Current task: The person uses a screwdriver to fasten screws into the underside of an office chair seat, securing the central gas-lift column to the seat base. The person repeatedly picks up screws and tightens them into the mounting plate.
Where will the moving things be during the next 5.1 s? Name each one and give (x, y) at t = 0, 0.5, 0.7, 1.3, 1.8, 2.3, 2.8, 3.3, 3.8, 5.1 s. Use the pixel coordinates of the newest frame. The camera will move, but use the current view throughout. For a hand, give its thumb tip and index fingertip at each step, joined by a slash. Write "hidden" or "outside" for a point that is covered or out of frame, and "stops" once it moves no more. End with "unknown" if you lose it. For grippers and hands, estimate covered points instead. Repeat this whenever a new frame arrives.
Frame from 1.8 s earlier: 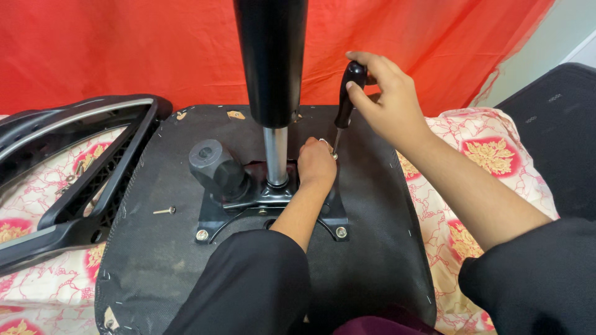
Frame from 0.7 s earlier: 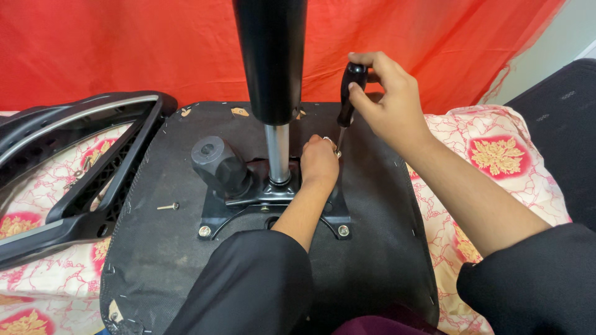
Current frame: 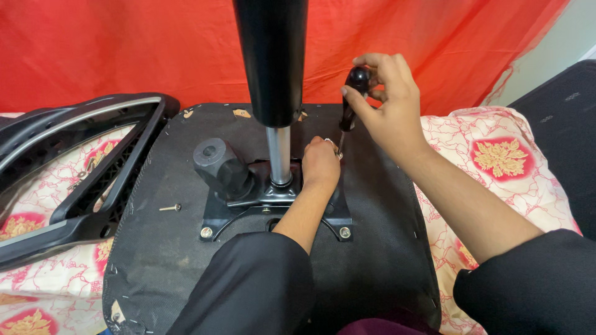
right hand: (346, 91)/(357, 64) (347, 90)/(358, 62) (347, 91)/(357, 67) (358, 90)/(362, 64) (358, 90)/(361, 65) (347, 93)/(359, 67) (348, 92)/(360, 67) (350, 93)/(361, 70) (355, 96)/(363, 65) (360, 91)/(358, 62)

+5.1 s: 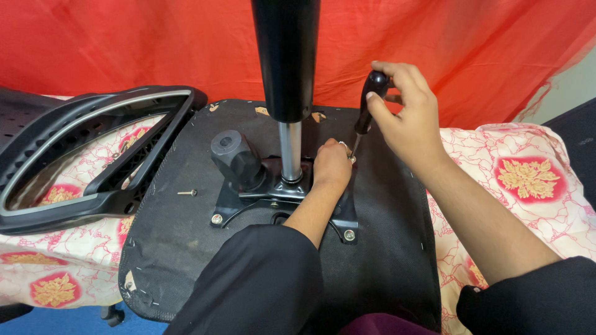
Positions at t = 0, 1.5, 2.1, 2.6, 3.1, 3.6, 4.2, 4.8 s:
right hand: (372, 94)/(372, 66) (361, 97)/(372, 75) (369, 94)/(369, 68) (363, 95)/(367, 68) (359, 97)/(367, 74) (358, 100)/(365, 76) (356, 99)/(367, 76) (360, 97)/(363, 68)

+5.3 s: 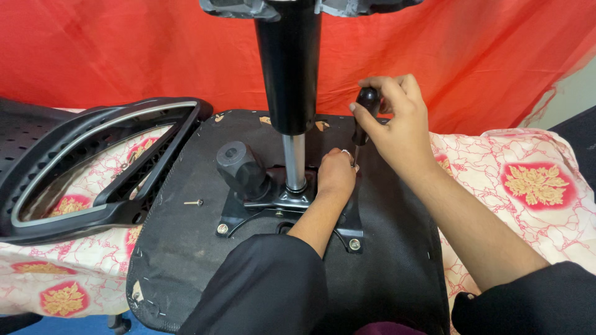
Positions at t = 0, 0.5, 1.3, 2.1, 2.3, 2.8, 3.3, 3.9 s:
right hand: (356, 110)/(365, 87) (352, 106)/(363, 88) (366, 103)/(367, 73) (364, 105)/(378, 77) (362, 108)/(373, 82) (360, 105)/(371, 84) (361, 106)/(373, 83) (361, 103)/(366, 83)

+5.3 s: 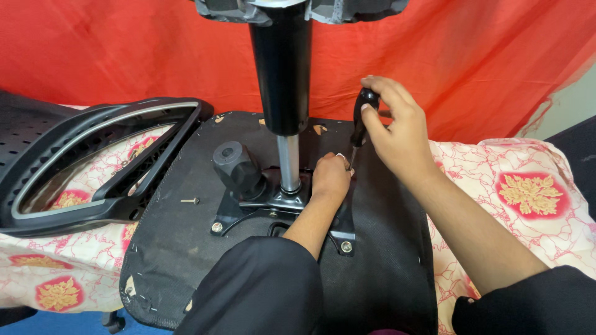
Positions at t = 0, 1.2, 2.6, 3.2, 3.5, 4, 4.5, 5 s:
right hand: (367, 108)/(365, 84) (367, 113)/(370, 84) (360, 108)/(366, 80) (367, 106)/(368, 80) (355, 112)/(364, 89) (355, 116)/(362, 90) (358, 112)/(370, 88) (363, 117)/(366, 89)

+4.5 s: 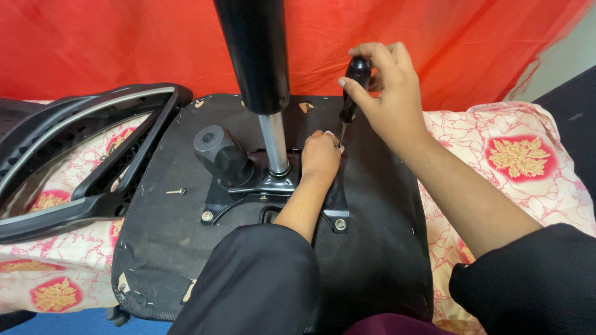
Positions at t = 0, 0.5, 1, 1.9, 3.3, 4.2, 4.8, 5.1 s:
right hand: (344, 84)/(355, 56) (349, 89)/(351, 57) (350, 89)/(349, 60) (338, 84)/(341, 55) (337, 82)/(345, 55) stops

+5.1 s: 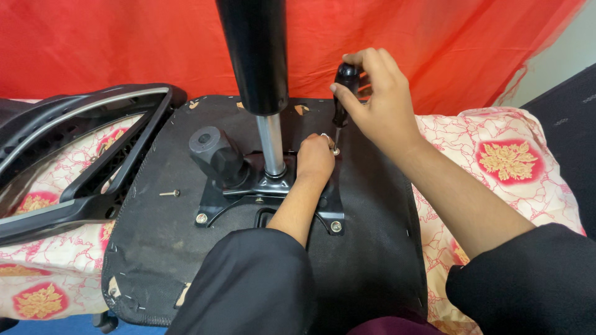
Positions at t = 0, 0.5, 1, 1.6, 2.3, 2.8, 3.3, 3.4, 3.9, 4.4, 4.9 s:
right hand: (333, 87)/(347, 60) (340, 81)/(339, 55) (339, 80)/(338, 48) (333, 78)/(337, 48) (325, 76)/(332, 46) (333, 78)/(339, 47) (335, 78)/(348, 51) (342, 76)/(344, 41) (334, 81)/(346, 57) (325, 77)/(330, 54) (342, 77)/(337, 48)

